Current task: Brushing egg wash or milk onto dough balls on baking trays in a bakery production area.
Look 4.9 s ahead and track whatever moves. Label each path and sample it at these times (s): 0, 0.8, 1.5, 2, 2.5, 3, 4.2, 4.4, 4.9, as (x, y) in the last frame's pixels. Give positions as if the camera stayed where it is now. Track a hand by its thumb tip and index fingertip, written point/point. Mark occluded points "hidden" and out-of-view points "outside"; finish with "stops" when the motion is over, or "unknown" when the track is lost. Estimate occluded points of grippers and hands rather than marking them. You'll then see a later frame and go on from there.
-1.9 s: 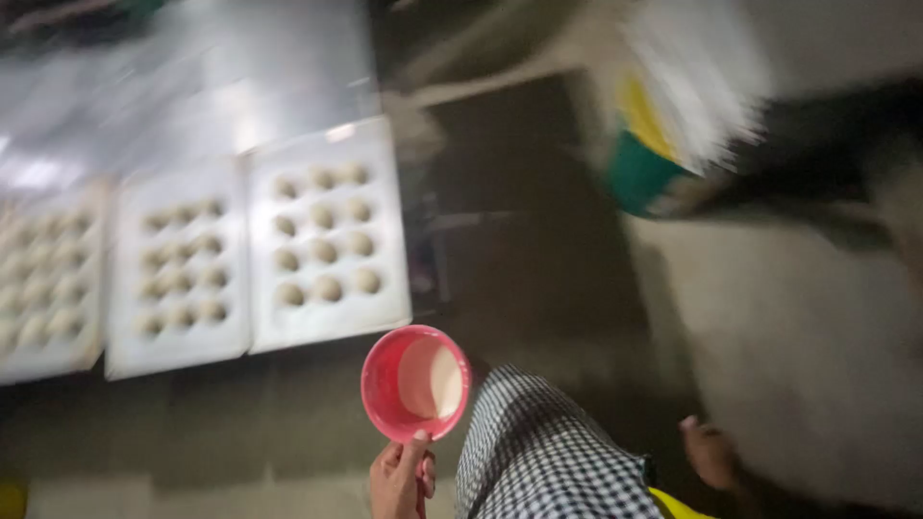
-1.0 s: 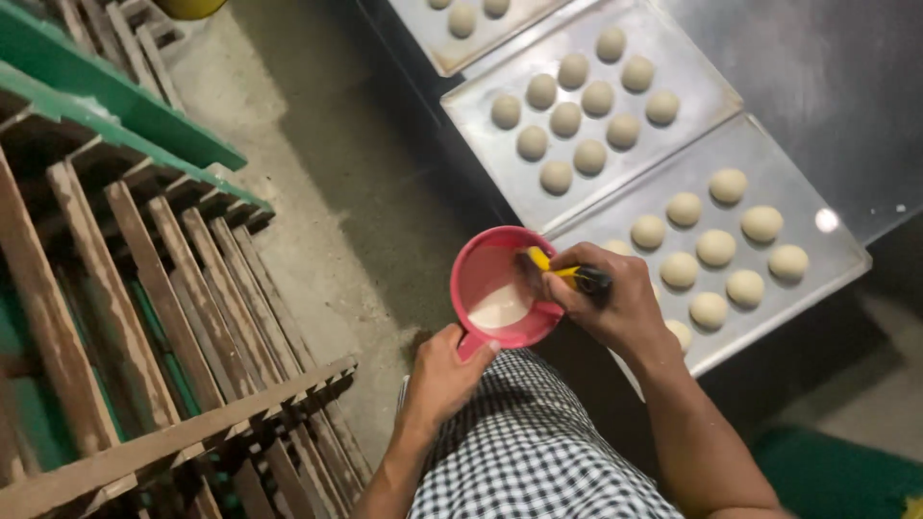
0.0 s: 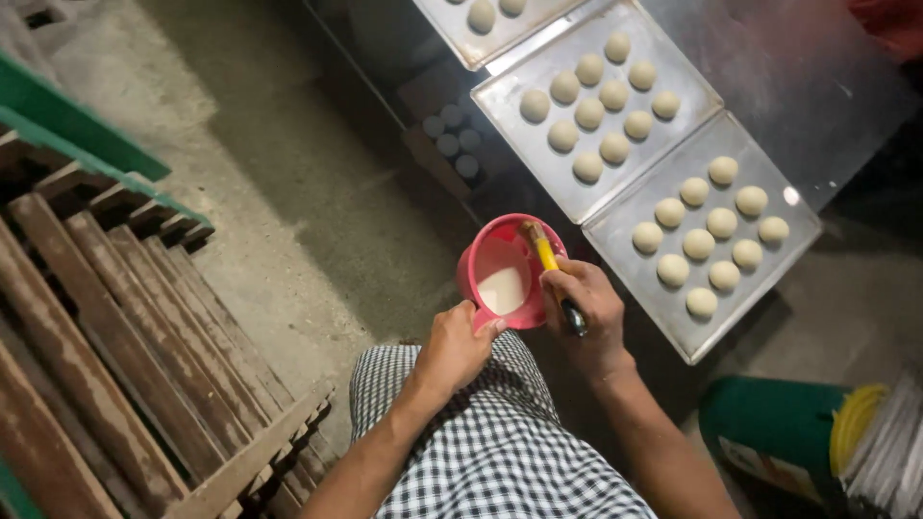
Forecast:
pink plastic measuring cup: (513, 272) (549, 259) (536, 293) (560, 279) (567, 271) (533, 221) (458, 126) (452, 124) (456, 113)
yellow-handled brush: (549, 267) (719, 238) (751, 219) (865, 205) (837, 239) (803, 211) (662, 197) (767, 320) (662, 239)
left hand: (502, 319)/(483, 318) (551, 307)/(534, 306) (559, 341)/(555, 360) (581, 326)/(571, 348) (589, 319)/(579, 338) (545, 270)/(538, 292) (444, 170)/(430, 187) (438, 167)/(423, 185) (441, 156)/(424, 173)
right hand: (545, 286)/(549, 273) (742, 234)/(745, 230) (761, 233)/(769, 224) (849, 214)/(865, 211) (829, 248)/(838, 248) (817, 200)/(824, 209) (663, 192)/(673, 196) (789, 321)/(796, 335) (664, 234)/(675, 240)

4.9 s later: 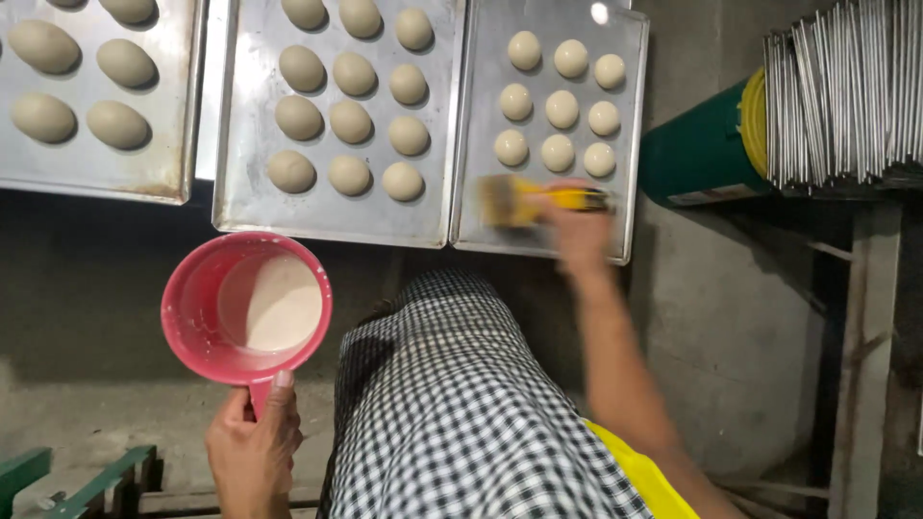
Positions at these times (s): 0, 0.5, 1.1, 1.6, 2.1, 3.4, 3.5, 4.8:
pink plastic measuring cup: (247, 308) (254, 299) (292, 301) (292, 297) (284, 267) (104, 301) (79, 297) (9, 271)
yellow-handled brush: (538, 202) (506, 199) (569, 14) (696, 9) (414, 197) (91, 303) (83, 280) outside
left hand: (283, 371)/(287, 396) (296, 361)/(301, 378) (342, 351)/(352, 366) (343, 344)/(353, 365) (305, 329)/(303, 329) (128, 373)/(131, 362) (106, 369)/(116, 353) (60, 339)/(78, 356)
right hand: (536, 199)/(549, 192) (496, 204)/(507, 196) (581, 31)/(580, 21) (686, 19)/(697, 9) (411, 203)/(421, 187) (91, 299)/(100, 286) (96, 271)/(108, 254) outside

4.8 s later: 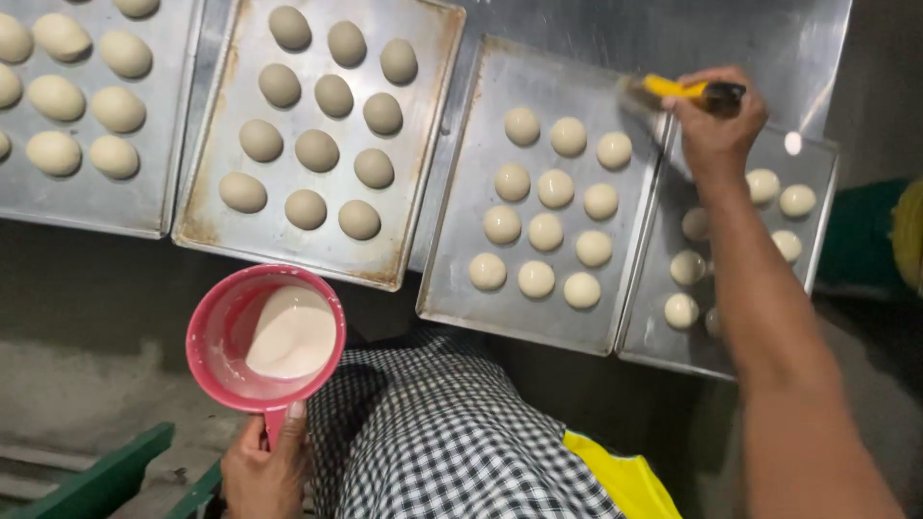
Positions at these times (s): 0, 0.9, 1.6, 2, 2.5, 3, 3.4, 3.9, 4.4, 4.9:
pink plastic measuring cup: (265, 339) (196, 283) (197, 304) (219, 317) (173, 296) (130, 285) (110, 318) (97, 327) (91, 281) (53, 243)
yellow-handled brush: (675, 92) (613, 304) (709, 188) (580, 122) (496, 116) (591, 291) (85, 331) (25, 333) (270, 206) (291, 22)
left hand: (300, 407)/(302, 417) (213, 361)/(217, 377) (227, 377)/(237, 381) (247, 387)/(253, 391) (198, 370)/(205, 377) (128, 365)/(144, 367) (79, 395)/(94, 374) (70, 403)/(86, 386) (69, 354)/(87, 347) (66, 314)/(83, 327)
right hand: (662, 112)/(682, 98) (616, 301)/(630, 301) (697, 174)/(708, 175) (595, 106)/(611, 104) (492, 121)/(506, 112) (588, 288)/(606, 289) (85, 336)/(88, 324) (31, 339)/(14, 335) (279, 202)/(297, 172) (303, 29)/(300, 5)

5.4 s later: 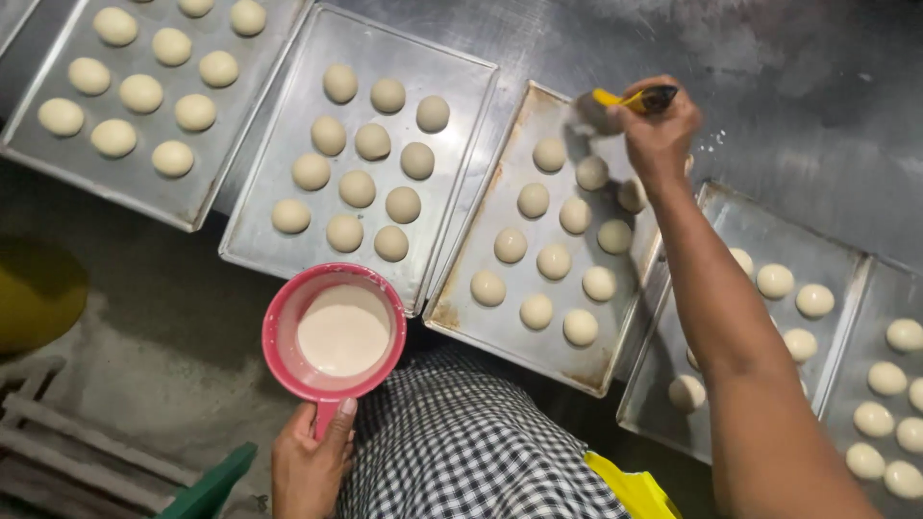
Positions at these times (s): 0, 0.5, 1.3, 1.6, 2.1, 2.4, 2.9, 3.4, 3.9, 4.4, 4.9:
pink plastic measuring cup: (333, 332) (313, 294) (283, 235) (273, 219) (252, 214) (233, 196) (200, 218) (162, 222) (208, 220) (246, 262) (215, 272)
yellow-handled brush: (617, 104) (604, 377) (705, 206) (607, 135) (714, 245) (497, 178) (538, 215) (652, 308) (657, 403) (298, 264) (188, 239)
left hand: (350, 401)/(352, 406) (319, 366)/(319, 369) (268, 304)/(274, 304) (252, 287)/(255, 292) (227, 282)/(231, 288) (200, 266)/(206, 273) (166, 289)/(174, 288) (131, 298)/(146, 292) (176, 291)/(189, 288) (220, 329)/(226, 317) (187, 334)/(187, 330)
right hand: (615, 106)/(630, 98) (621, 376)/(625, 357) (725, 198)/(745, 195) (617, 133)/(618, 122) (710, 225)/(732, 230) (510, 186)/(523, 176) (533, 223)/(548, 219) (656, 306)/(662, 309) (658, 394)/(676, 403) (296, 261)/(308, 249) (187, 252)/(187, 231)

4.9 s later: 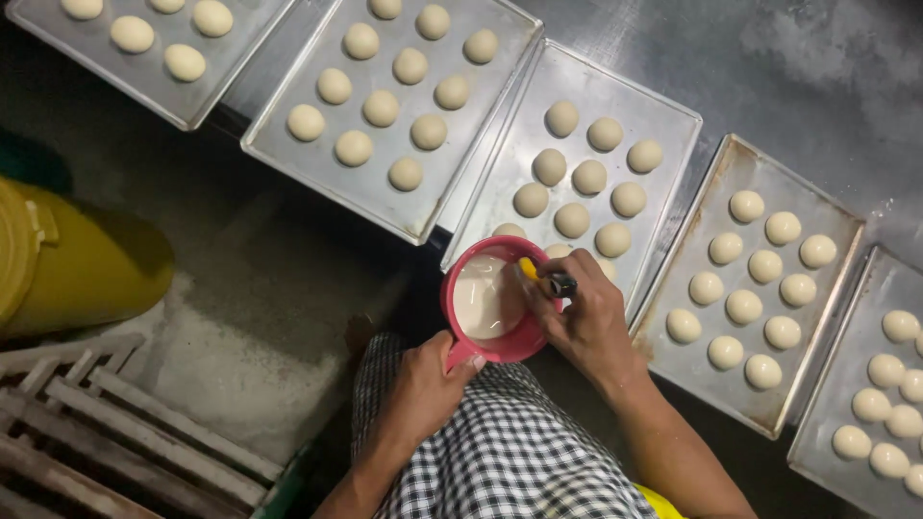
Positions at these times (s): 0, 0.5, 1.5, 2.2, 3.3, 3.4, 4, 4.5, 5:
pink plastic measuring cup: (499, 298) (440, 269) (385, 239) (383, 210) (270, 115) (262, 113) (269, 86) (274, 89) (235, 100)
yellow-handled brush: (537, 275) (523, 274) (502, 280) (744, 137) (685, 281) (581, 210) (611, 161) (742, 154) (406, 144)
left hand: (481, 357)/(464, 351) (398, 320)/(389, 308) (388, 305)/(387, 318) (374, 276)/(372, 283) (230, 179)/(240, 184) (219, 175)/(224, 184) (231, 146)/(240, 152) (245, 153)/(249, 162) (222, 162)/(229, 172)
right hand: (530, 287)/(541, 269) (520, 285)/(537, 280) (546, 292)/(519, 275) (740, 144)/(760, 135) (682, 278)/(701, 283) (579, 216)/(600, 212) (626, 169)/(635, 146) (736, 150)/(754, 143) (416, 144)/(425, 130)

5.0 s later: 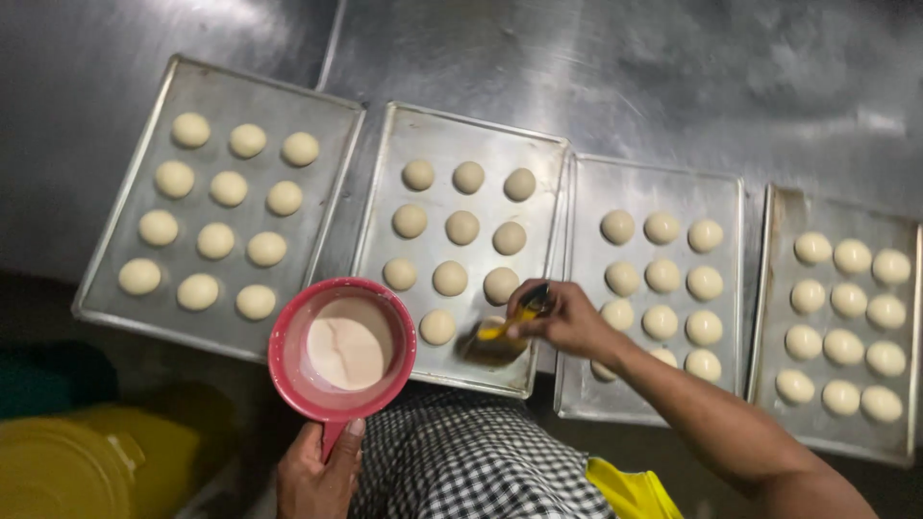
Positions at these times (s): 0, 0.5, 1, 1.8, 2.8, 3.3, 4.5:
pink plastic measuring cup: (342, 349) (289, 383) (288, 384) (264, 394) (228, 369) (269, 337) (212, 267)
yellow-handled brush: (503, 327) (466, 368) (432, 312) (430, 181) (229, 368) (344, 349) (396, 170)
left hand: (359, 422)/(359, 419) (320, 451)/(325, 452) (319, 453)/(324, 451) (292, 462)/(299, 468) (194, 437)/(202, 416) (222, 397)/(221, 390) (190, 342)/(198, 344)
right hand: (514, 325)/(516, 307) (486, 374)/(467, 362) (467, 320)/(439, 312) (447, 173)/(441, 158) (223, 378)/(227, 367) (347, 358)/(369, 346) (418, 183)/(429, 159)

